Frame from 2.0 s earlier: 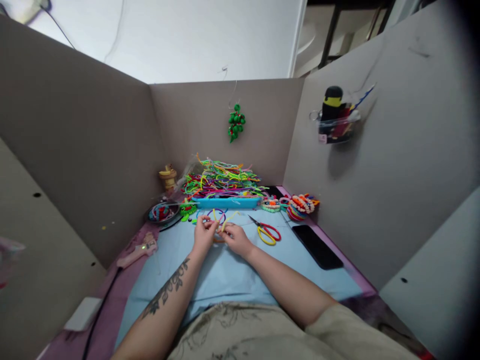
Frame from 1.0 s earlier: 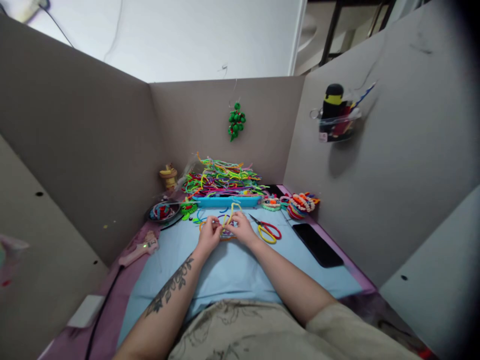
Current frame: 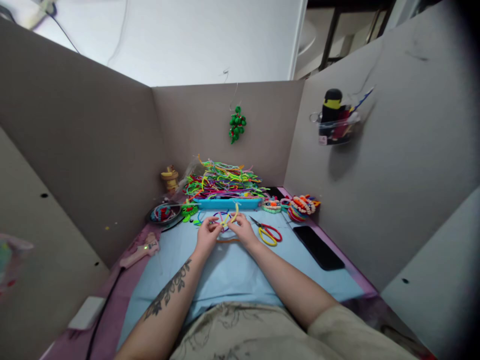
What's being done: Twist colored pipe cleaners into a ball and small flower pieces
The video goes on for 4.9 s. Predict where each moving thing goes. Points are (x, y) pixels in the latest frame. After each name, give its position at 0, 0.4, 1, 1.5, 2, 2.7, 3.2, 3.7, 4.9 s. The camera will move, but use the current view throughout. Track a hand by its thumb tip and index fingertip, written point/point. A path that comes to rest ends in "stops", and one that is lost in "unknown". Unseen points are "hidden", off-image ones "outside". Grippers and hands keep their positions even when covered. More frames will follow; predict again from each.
right hand: (229, 224)/(228, 223) (230, 224)/(229, 223) (226, 227)/(226, 226) (230, 224)/(230, 222) (229, 223)/(228, 228) (227, 225)/(229, 228) (228, 226)/(229, 226) (228, 224)/(228, 224) (244, 214)/(241, 214)

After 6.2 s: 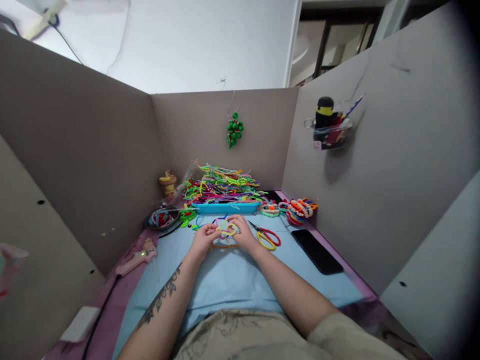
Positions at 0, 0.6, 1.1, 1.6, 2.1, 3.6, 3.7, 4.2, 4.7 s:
yellow and purple pipe cleaner piece: (224, 229) (221, 226) (220, 224) (213, 227) (220, 229) (224, 231) (224, 231) (222, 234) (212, 223)
left hand: (223, 232)/(218, 228) (219, 229)/(214, 226) (217, 228)/(213, 226) (211, 224)/(207, 223) (218, 228)/(213, 226) (223, 233)/(223, 232) (224, 233)/(223, 232) (224, 234)/(223, 232) (212, 223)/(211, 222)
right hand: (229, 229)/(228, 229) (222, 238)/(220, 226) (226, 231)/(227, 227) (220, 250)/(224, 253) (230, 226)/(230, 229) (227, 229)/(225, 229) (226, 229)/(224, 230) (226, 232)/(224, 235) (224, 233)/(222, 229)

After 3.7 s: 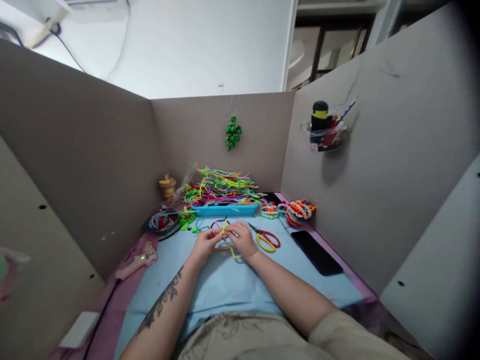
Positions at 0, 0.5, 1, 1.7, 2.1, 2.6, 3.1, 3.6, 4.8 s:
yellow and purple pipe cleaner piece: (224, 233) (222, 237) (211, 226) (208, 227) (217, 230) (220, 228) (224, 235) (225, 229) (223, 231)
left hand: (224, 236)/(223, 234) (224, 236)/(223, 235) (212, 226)/(211, 224) (207, 225)/(205, 225) (215, 228)/(213, 224) (222, 234)/(217, 230) (225, 237)/(220, 233) (220, 233)/(218, 232) (221, 232)/(218, 227)
right hand: (226, 232)/(224, 232) (226, 234)/(224, 237) (224, 236)/(222, 232) (219, 253)/(214, 251) (228, 229)/(226, 222) (225, 236)/(221, 234) (228, 232)/(227, 233) (230, 227)/(229, 232) (225, 233)/(224, 232)

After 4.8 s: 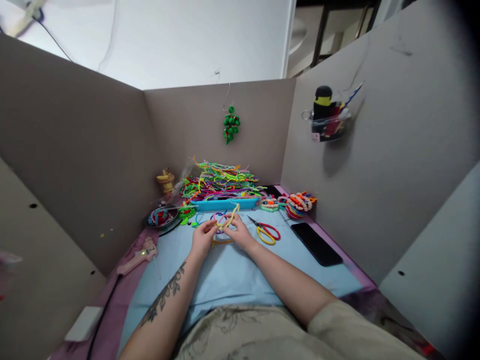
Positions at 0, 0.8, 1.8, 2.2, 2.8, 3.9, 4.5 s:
right hand: (224, 227)/(223, 226) (225, 224)/(224, 226) (236, 218)/(233, 217) (230, 223)/(227, 222) (225, 235)/(222, 223) (218, 245)/(216, 247) (226, 225)/(224, 225)

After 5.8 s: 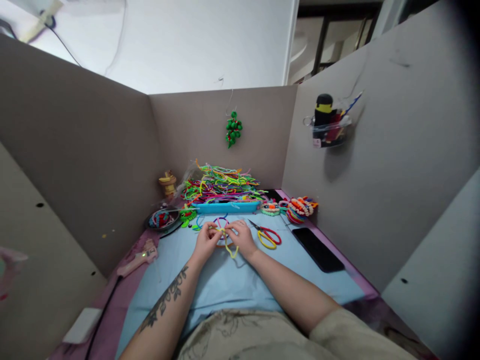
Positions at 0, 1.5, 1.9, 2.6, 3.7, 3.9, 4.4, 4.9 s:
right hand: (227, 230)/(224, 230) (224, 232)/(223, 229) (225, 234)/(224, 234) (228, 227)/(227, 231) (239, 221)/(235, 217) (236, 225)/(232, 223) (235, 223)/(231, 224) (230, 228)/(227, 228)

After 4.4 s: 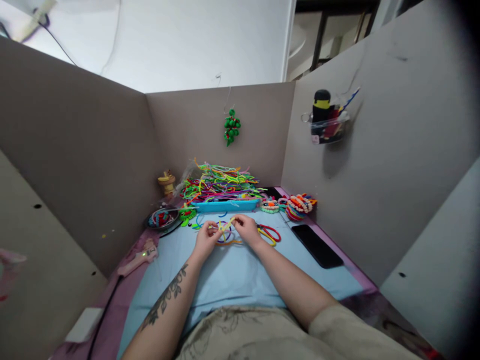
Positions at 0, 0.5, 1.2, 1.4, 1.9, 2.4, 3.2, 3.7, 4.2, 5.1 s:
right hand: (234, 221)/(230, 222) (230, 226)/(226, 226) (223, 238)/(225, 215) (226, 228)/(227, 217) (217, 246)/(216, 247) (227, 226)/(223, 220) (225, 228)/(224, 231) (225, 228)/(225, 231) (222, 233)/(219, 232) (225, 230)/(225, 229)

